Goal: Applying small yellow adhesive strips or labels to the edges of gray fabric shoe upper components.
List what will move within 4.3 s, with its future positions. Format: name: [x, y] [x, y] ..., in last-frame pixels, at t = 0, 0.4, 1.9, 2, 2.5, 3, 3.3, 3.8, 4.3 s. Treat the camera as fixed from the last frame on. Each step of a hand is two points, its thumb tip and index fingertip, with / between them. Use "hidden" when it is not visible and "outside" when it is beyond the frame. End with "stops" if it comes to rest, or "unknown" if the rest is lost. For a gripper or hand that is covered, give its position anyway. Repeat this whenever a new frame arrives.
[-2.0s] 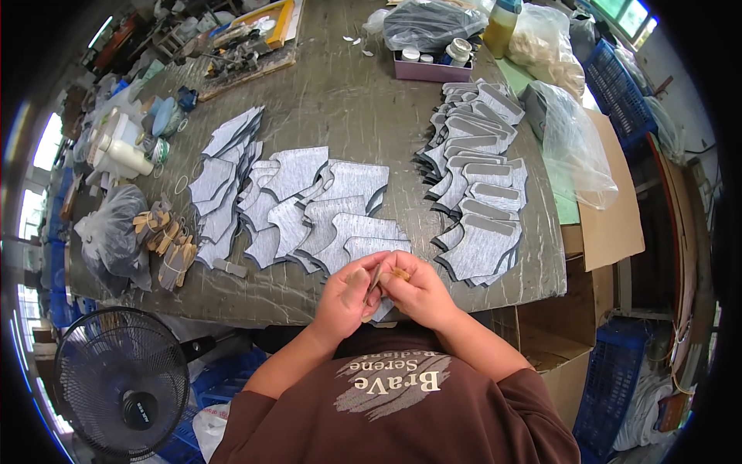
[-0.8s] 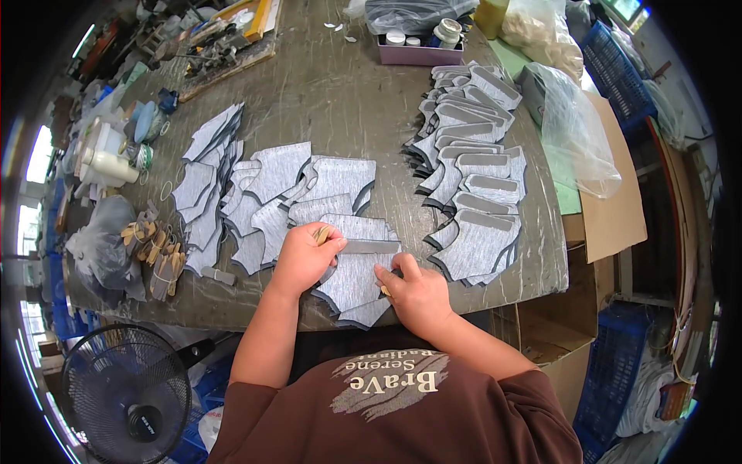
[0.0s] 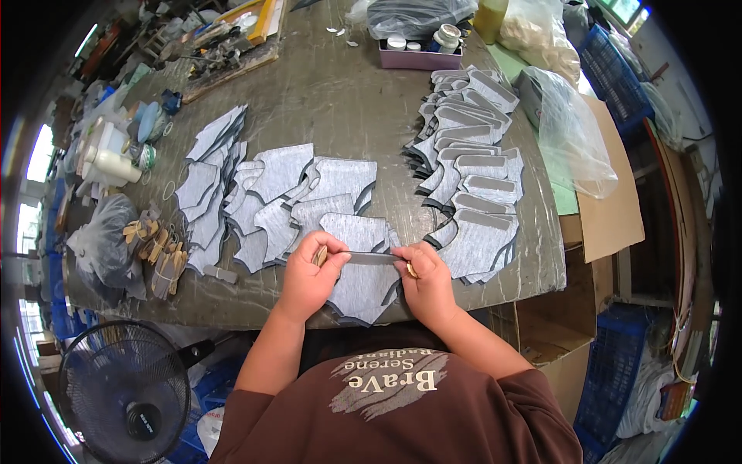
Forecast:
gray fabric shoe piece: [366, 288] [461, 254] stops
gray fabric shoe piece: [355, 232] [355, 232] [355, 232] [355, 232] [355, 232] [355, 232] [355, 232] [355, 232] [336, 291]
gray adhesive strip: [371, 259] [468, 225] stops
gray adhesive strip: hidden hidden [378, 283] [390, 301] [391, 270] [354, 265] [331, 262] [307, 256] [321, 257]
bunch of yellow-backed gray strips: [320, 255] [330, 261] [356, 294] [353, 276] [344, 274] [318, 290] [293, 290] [266, 281] [278, 270]
bunch of yellow backing papers: [410, 269] [510, 223] [399, 299] [407, 295] [560, 285] [524, 311] hidden hidden hidden
left hand: [344, 263]/[339, 253] [340, 268]/[344, 245] [371, 291]/[376, 263] [375, 282]/[374, 260] [369, 279]/[366, 277] [337, 281]/[337, 282] [316, 280]/[314, 279] [285, 272]/[285, 271] [301, 269]/[301, 268]
right hand: [397, 267]/[395, 250] [509, 223]/[503, 206] [381, 285]/[380, 289] [396, 280]/[392, 285] [575, 273]/[579, 275] [582, 277]/[579, 277] [374, 309]/[376, 276] [360, 310]/[352, 278] [360, 310]/[354, 293]

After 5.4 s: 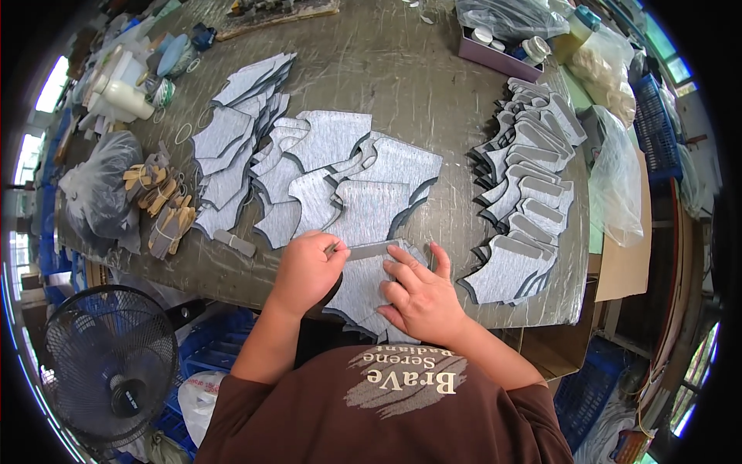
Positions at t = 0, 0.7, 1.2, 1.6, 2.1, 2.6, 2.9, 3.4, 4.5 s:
gray fabric shoe piece: [362, 288] [388, 280] [499, 277] [510, 270] stops
gray adhesive strip: [371, 249] [388, 307] [467, 273] [523, 244] stops
gray adhesive strip: hidden hidden hidden hidden hidden [398, 284] [407, 322] [427, 298] [380, 257]
bunch of yellow-backed gray strips: [330, 249] [345, 273] [359, 277] [371, 280] [388, 285] [383, 290] [375, 292] [364, 295] [327, 257]
left hand: [339, 252]/[338, 249] [366, 275]/[374, 275] [360, 274]/[364, 241] [418, 335]/[396, 242] [413, 330]/[388, 240] [396, 300]/[404, 257] [400, 305]/[407, 293] [391, 298]/[389, 291] [353, 262]/[349, 264]
right hand: [382, 311]/[390, 293] [408, 298]/[408, 293] [493, 263]/[496, 250] [393, 297]/[393, 291] [393, 294]/[393, 291] [403, 288]/[403, 295] [408, 290]/[402, 293] [427, 268]/[425, 272] [403, 279]/[403, 267]

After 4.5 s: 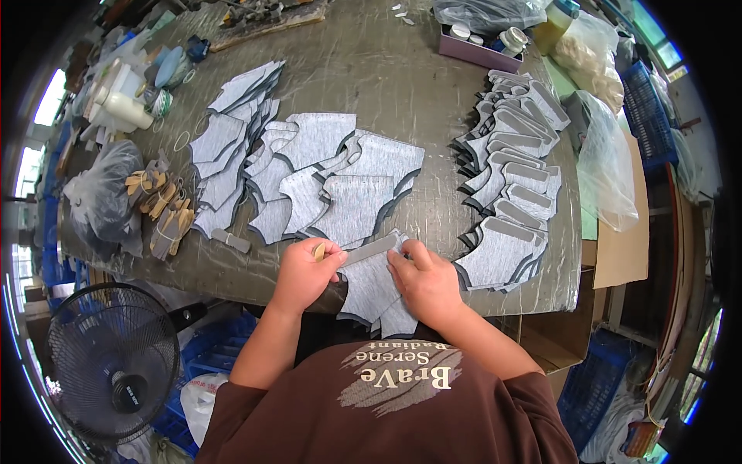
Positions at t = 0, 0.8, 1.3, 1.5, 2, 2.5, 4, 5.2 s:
gray adhesive strip: [370, 249] [380, 269] [361, 250] [366, 249] [369, 251] [368, 251] [512, 222] [512, 222]
bunch of yellow-backed gray strips: [319, 252] [331, 280] [303, 257] [311, 257] [316, 256] [320, 255] [344, 263] [367, 280]
left hand: [344, 255]/[340, 258] [357, 276]/[350, 266] [323, 245]/[323, 244] [335, 253]/[334, 252] [340, 257]/[339, 258] [342, 257]/[341, 258] [354, 268]/[369, 248] [375, 276]/[396, 249]
right hand: [394, 271]/[393, 259] [396, 286]/[402, 277] [389, 276]/[389, 259] [389, 276]/[389, 261] [389, 276]/[390, 262] [392, 274]/[392, 262] [416, 265]/[415, 258] [384, 276]/[380, 274]

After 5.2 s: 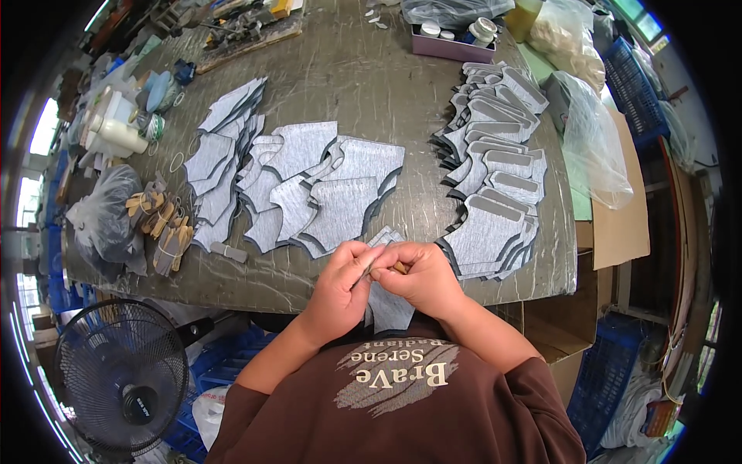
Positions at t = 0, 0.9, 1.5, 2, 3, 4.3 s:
gray adhesive strip: [368, 269] [369, 264] [371, 264] [379, 280] [364, 257] [373, 265]
bunch of yellow-backed gray strips: [358, 278] [363, 272] [365, 272] [325, 250] [307, 283] [343, 285]
left hand: [366, 274]/[383, 246] [365, 272]/[376, 240] [368, 272]/[376, 239] [338, 250]/[345, 241] [333, 279]/[331, 274] [353, 281]/[349, 279]
right hand: [374, 274]/[371, 272] [374, 264]/[376, 266] [375, 266]/[377, 267] [384, 265]/[385, 268] [410, 273]/[408, 260] [397, 283]/[397, 272]

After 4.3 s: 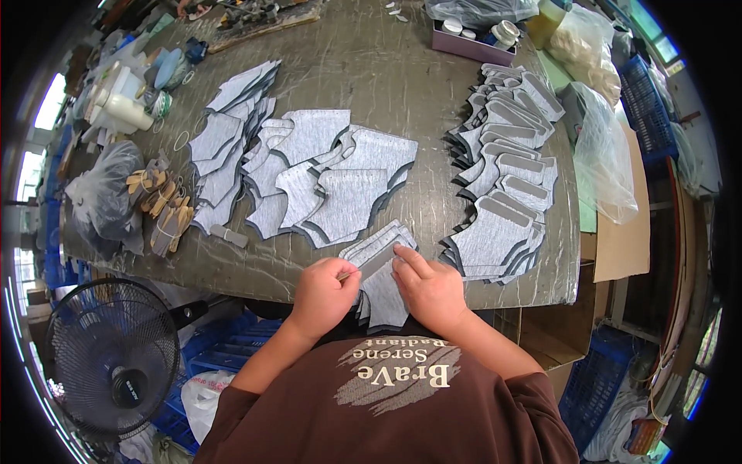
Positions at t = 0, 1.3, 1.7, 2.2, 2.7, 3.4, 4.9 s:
gray fabric shoe piece: [487, 237] [479, 217] hidden hidden hidden hidden hidden
gray fabric shoe piece: [386, 292] [480, 195] [498, 171] stops
gray adhesive strip: [378, 260] hidden [514, 150] stops
gray adhesive strip: hidden hidden hidden [371, 272] [371, 270] [393, 306] [376, 246]
bunch of yellow-backed gray strips: [344, 277] [329, 264] [324, 256] [359, 285] [354, 284] [360, 282] [344, 258]
left hand: [355, 274]/[351, 272] [335, 276]/[349, 253] [320, 262]/[334, 251] [360, 276]/[384, 252] [370, 275]/[385, 249] [376, 286]/[377, 273] [356, 256]/[350, 250]
right hand: [400, 279]/[400, 269] [489, 183]/[499, 163] [489, 196]/[491, 183] [381, 268]/[378, 268] [381, 265]/[384, 266] [383, 271]/[383, 279] [399, 260]/[392, 240]

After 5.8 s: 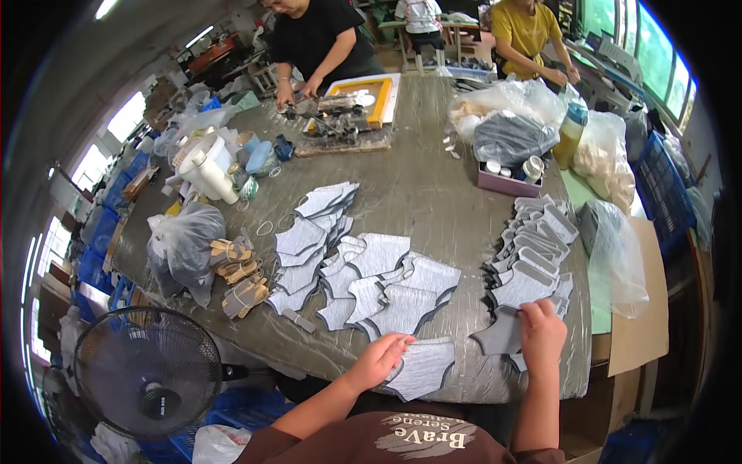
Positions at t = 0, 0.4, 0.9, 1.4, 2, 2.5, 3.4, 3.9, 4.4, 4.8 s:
gray adhesive strip: [493, 324] [524, 311] stops
gray adhesive strip: hidden hidden hidden hidden hidden hidden [395, 332] [428, 352] stops
bunch of yellow-backed gray strips: hidden hidden hidden hidden hidden hidden [350, 334] [393, 341] [394, 337] [396, 344]
left hand: [398, 342]/[412, 344] [414, 355]/[426, 330] [425, 355]/[434, 327] [430, 363]/[440, 330] [442, 380]/[433, 334] [440, 381]/[439, 340] [370, 341]/[367, 342] [405, 352]/[401, 351] stops
right hand: [523, 315]/[523, 311] [425, 353]/[423, 354] [436, 348]/[434, 350] [439, 351]/[440, 353] [436, 355]/[435, 354] [436, 358]/[435, 359] [474, 346]/[485, 346] [435, 375]/[438, 367] stops

